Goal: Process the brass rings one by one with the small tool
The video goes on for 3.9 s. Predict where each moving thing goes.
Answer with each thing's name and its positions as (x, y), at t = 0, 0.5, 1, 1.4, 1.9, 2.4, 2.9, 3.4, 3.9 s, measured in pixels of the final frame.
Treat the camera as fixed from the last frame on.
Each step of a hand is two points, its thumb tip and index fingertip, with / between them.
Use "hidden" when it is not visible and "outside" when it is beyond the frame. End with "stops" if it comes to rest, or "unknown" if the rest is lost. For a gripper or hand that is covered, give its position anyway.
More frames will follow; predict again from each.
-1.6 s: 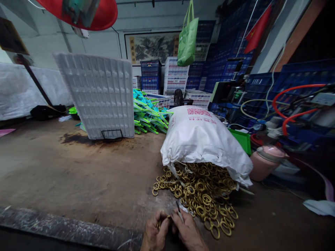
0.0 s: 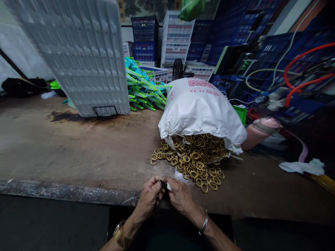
small knife with white handle: (168, 186) (169, 183) (157, 162) (155, 161) (162, 165) (176, 176) (174, 177) (174, 177) (167, 185)
brass ring: hidden hidden hidden hidden (157, 168) (166, 184) (163, 181) stops
left hand: (162, 180)/(162, 184) (164, 184)/(162, 189) (153, 181)/(156, 188) (150, 180)/(153, 182) (157, 178)/(156, 183) (166, 186)/(170, 186) (166, 181)/(163, 185) (163, 181)/(163, 186) (161, 179)/(160, 184)
right hand: (173, 191)/(166, 189) (174, 187)/(168, 185) (158, 164)/(155, 156) (155, 162)/(155, 158) (162, 167)/(160, 166) (166, 181)/(167, 180) (163, 178)/(165, 183) (165, 176)/(166, 185) (171, 190)/(164, 187)

